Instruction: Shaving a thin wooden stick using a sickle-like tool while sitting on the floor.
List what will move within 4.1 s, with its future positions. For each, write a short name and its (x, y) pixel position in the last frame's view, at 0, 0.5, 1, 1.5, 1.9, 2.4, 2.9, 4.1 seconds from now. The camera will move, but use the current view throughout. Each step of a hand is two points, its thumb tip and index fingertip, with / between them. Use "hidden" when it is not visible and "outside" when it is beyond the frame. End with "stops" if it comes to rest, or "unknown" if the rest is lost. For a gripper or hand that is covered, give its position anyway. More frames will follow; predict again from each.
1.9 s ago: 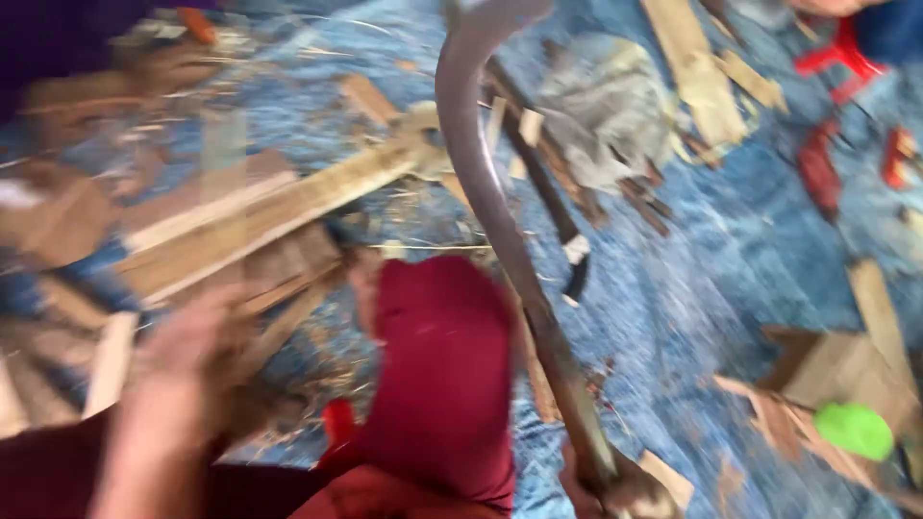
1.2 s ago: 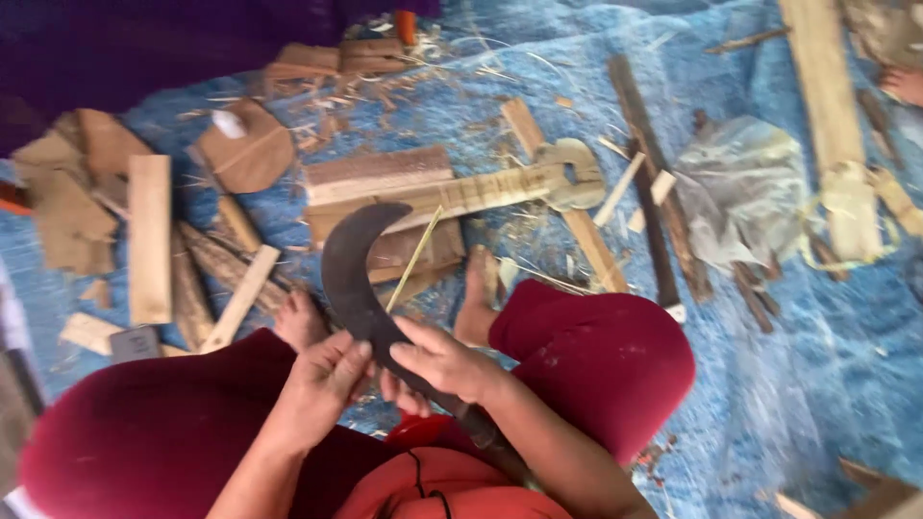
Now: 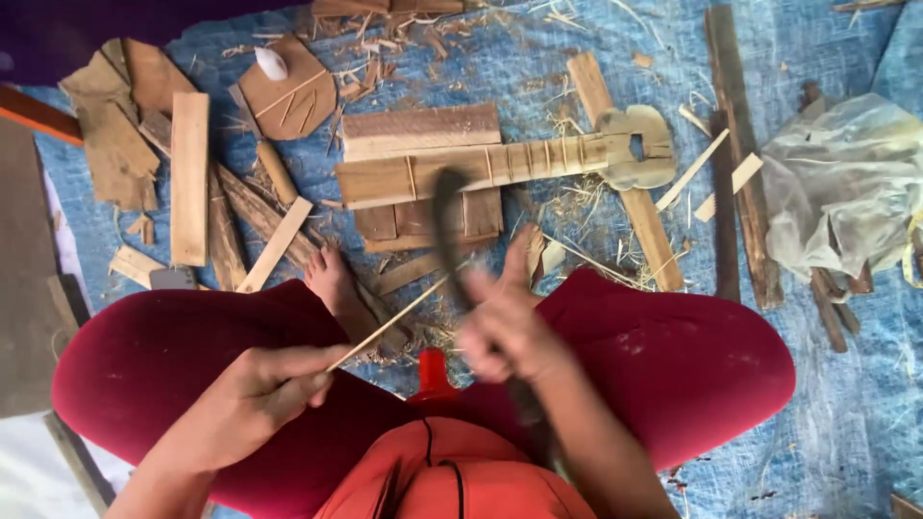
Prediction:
curved dark sickle: (473, 310) (385, 400) (451, 337) (454, 332) (489, 324) (424, 362) (377, 401) (444, 337)
thin wooden stick: (387, 326) (407, 317) (399, 323) (389, 321) (373, 327) (408, 314) (414, 318) (390, 322)
left hand: (327, 378)/(364, 349) (345, 373)/(342, 398) (313, 387)/(346, 384) (294, 395)/(331, 392) (280, 400)/(321, 401) (317, 390)/(355, 378) (322, 387)/(359, 371) (312, 387)/(344, 365)
right hand: (459, 327)/(450, 286) (395, 402)/(373, 330) (433, 357)/(410, 320) (446, 335)/(457, 268) (470, 317)/(482, 242) (424, 363)/(403, 312) (402, 387)/(384, 339) (423, 347)/(408, 308)

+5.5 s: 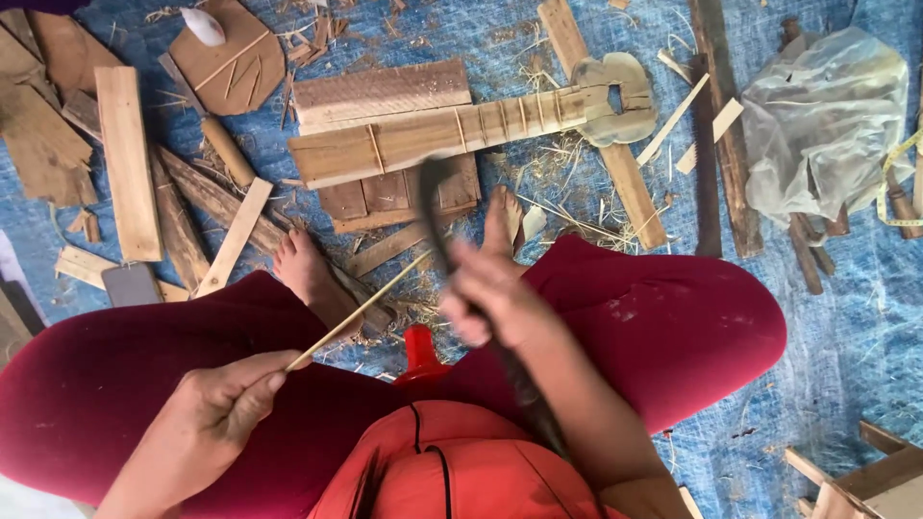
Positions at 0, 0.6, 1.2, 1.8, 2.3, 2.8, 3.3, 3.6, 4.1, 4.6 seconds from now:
curved dark sickle: (461, 296) (373, 365) (442, 307) (406, 334) (396, 337) (374, 362) (447, 313) (522, 287) (450, 301) (485, 288)
thin wooden stick: (366, 306) (404, 287) (386, 293) (385, 276) (404, 279) (400, 285) (388, 302) (349, 306) (383, 290) (370, 285)
left hand: (285, 380)/(313, 359) (317, 351)/(286, 402) (307, 367)/(340, 341) (303, 352)/(340, 346) (322, 352)/(354, 327) (316, 359)/(339, 326) (306, 374)/(333, 340) (265, 392)/(299, 351) (297, 364)/(329, 334) (289, 357)/(326, 327)
right hand: (435, 299)/(433, 254) (385, 375)/(349, 322) (437, 302)/(420, 262) (416, 324)/(442, 241) (418, 323)/(404, 271) (391, 347)/(363, 294) (445, 300)/(425, 295) (504, 258)/(491, 206) (432, 289)/(459, 224) (477, 262)/(472, 193)

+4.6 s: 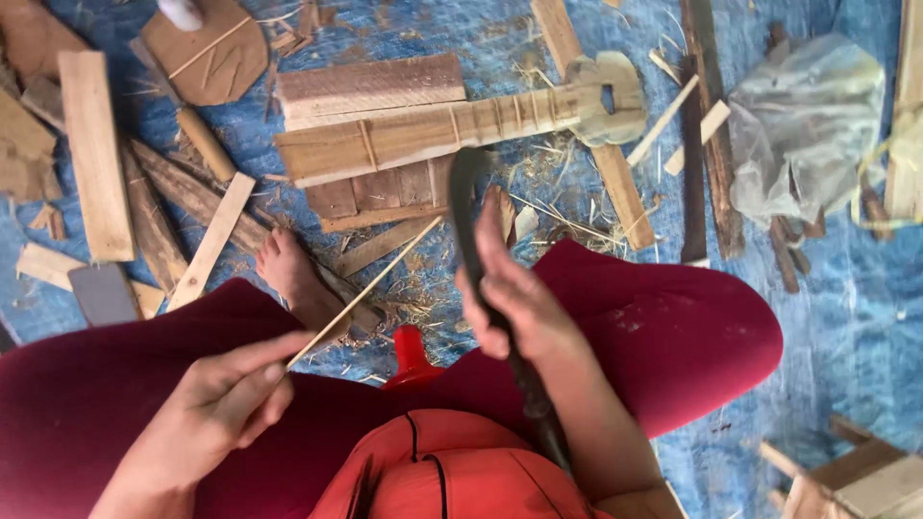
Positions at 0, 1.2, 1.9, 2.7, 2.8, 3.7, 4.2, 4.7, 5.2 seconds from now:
curved dark sickle: (487, 300) (411, 334) (384, 351) (437, 322) (374, 357) (463, 301) (513, 298) (396, 333) (466, 299)
thin wooden stick: (363, 293) (408, 270) (395, 281) (391, 295) (401, 298) (372, 285) (353, 281) (401, 265) (385, 282)
left hand: (278, 370)/(317, 337) (325, 354)/(348, 332) (299, 359)/(322, 358) (282, 367)/(306, 344) (297, 361)/(318, 340) (278, 353)/(289, 335) (253, 360)/(262, 339) (311, 349)/(313, 365) (300, 354)/(317, 337)
right hand: (481, 275)/(474, 200) (398, 336)/(378, 315) (392, 349)/(370, 294) (436, 314)/(435, 230) (393, 345)/(376, 279) (446, 281)/(430, 242) (495, 268)/(477, 212) (396, 339)/(373, 292) (435, 294)/(421, 271)

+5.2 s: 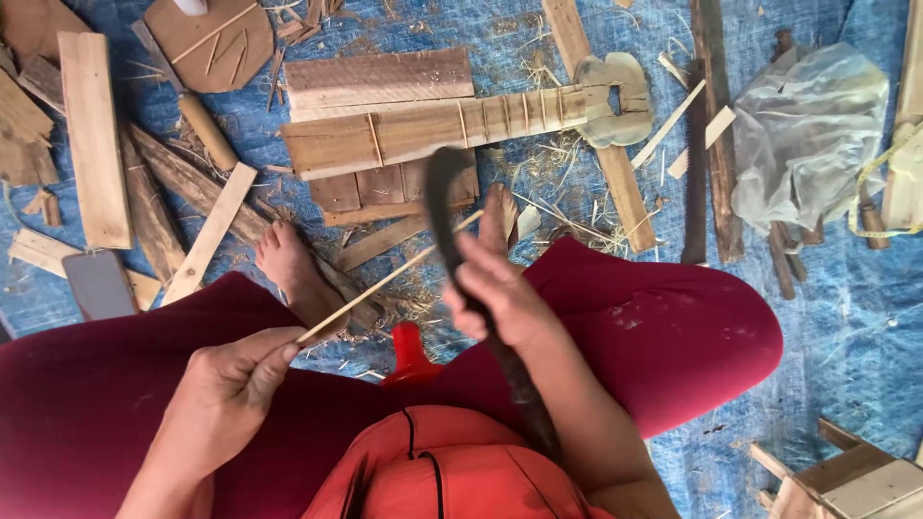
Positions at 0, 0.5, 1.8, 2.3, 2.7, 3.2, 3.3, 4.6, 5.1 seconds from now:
curved dark sickle: (470, 297) (359, 366) (387, 335) (495, 294) (429, 327) (424, 326) (440, 310) (398, 342) (539, 310)
thin wooden stick: (389, 278) (389, 286) (377, 288) (364, 304) (390, 307) (388, 297) (392, 294) (384, 302) (360, 324)
left hand: (302, 350)/(320, 333) (312, 350)/(326, 344) (295, 351)/(309, 334) (276, 370)/(296, 354) (314, 366)/(337, 381) (323, 361)/(341, 368) (319, 363)/(349, 342) (311, 370)/(348, 356) (280, 395)/(324, 373)
right hand: (440, 291)/(425, 268) (375, 356)/(344, 305) (393, 338)/(375, 288) (470, 260)/(498, 195) (424, 315)/(408, 251) (415, 338)/(394, 304) (437, 314)/(426, 258) (403, 347)/(382, 302) (531, 248)/(520, 228)

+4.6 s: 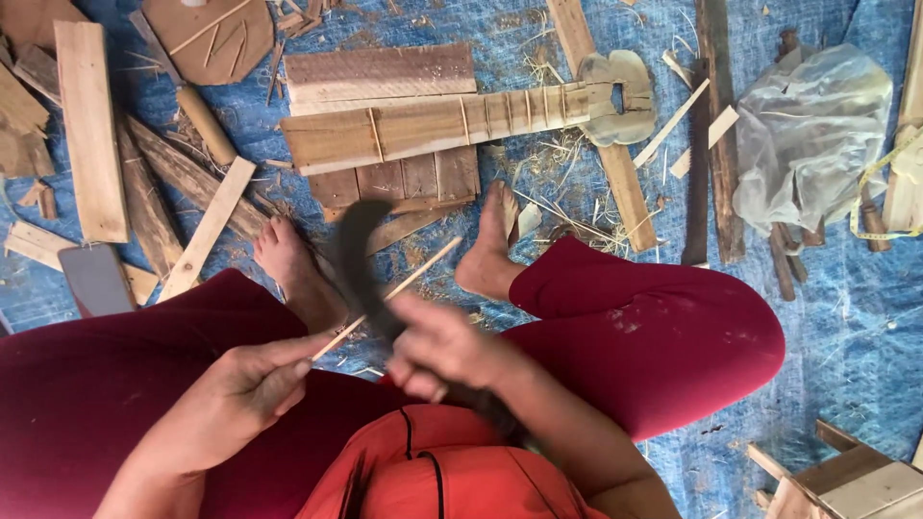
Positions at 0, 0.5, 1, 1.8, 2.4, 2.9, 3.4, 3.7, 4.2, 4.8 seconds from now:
curved dark sickle: (398, 340) (542, 309) (390, 348) (511, 305) (487, 331) (427, 340) (396, 350) (498, 298) (440, 314) (461, 312)
thin wooden stick: (385, 300) (360, 321) (370, 313) (297, 308) (384, 288) (414, 271) (417, 266) (387, 295) (389, 283) (374, 301)
left hand: (311, 367)/(348, 353) (279, 392)/(323, 370) (318, 371)/(342, 373) (296, 347)/(330, 353) (332, 316)/(341, 305) (338, 334)/(369, 333) (332, 333)/(338, 364) (304, 346)/(319, 384) (313, 349)/(334, 366) (286, 360)/(303, 393)
right hand: (404, 345)/(383, 299) (535, 247)/(523, 227) (397, 355)/(371, 308) (501, 274)/(497, 203) (472, 293)/(431, 246) (425, 327)/(409, 276) (407, 325)/(429, 246) (473, 266)/(489, 198) (416, 323)/(414, 257) (454, 288)/(439, 279)

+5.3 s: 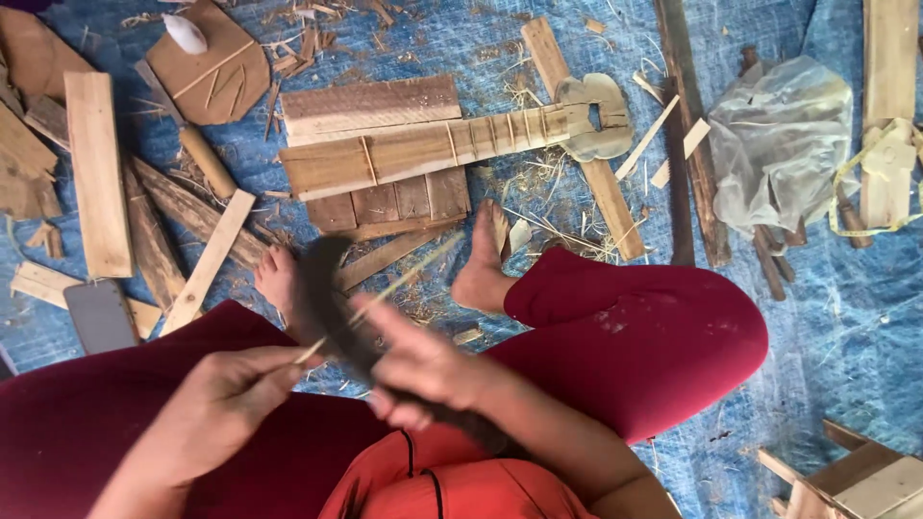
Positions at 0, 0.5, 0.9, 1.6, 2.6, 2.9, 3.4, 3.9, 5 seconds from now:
curved dark sickle: (372, 372) (368, 362) (412, 338) (377, 353) (392, 344) (468, 301) (454, 311) (432, 321) (464, 316)
thin wooden stick: (381, 298) (383, 298) (379, 283) (380, 296) (394, 287) (369, 303) (361, 285) (387, 294) (369, 307)
left hand: (294, 370)/(316, 375) (300, 366)/(331, 354) (299, 357)/(324, 348) (304, 364)/(319, 368) (315, 354)/(328, 345) (294, 366)/(309, 351) (294, 350)/(304, 337) (314, 359)/(328, 345) (290, 366)/(312, 379)
right hand: (392, 351)/(382, 282) (391, 343)/(373, 292) (420, 329)/(415, 261) (392, 351)/(366, 302) (409, 322)/(422, 255) (440, 295)/(434, 272) (434, 288)/(473, 214) (426, 306)/(405, 286) (442, 297)/(453, 229)

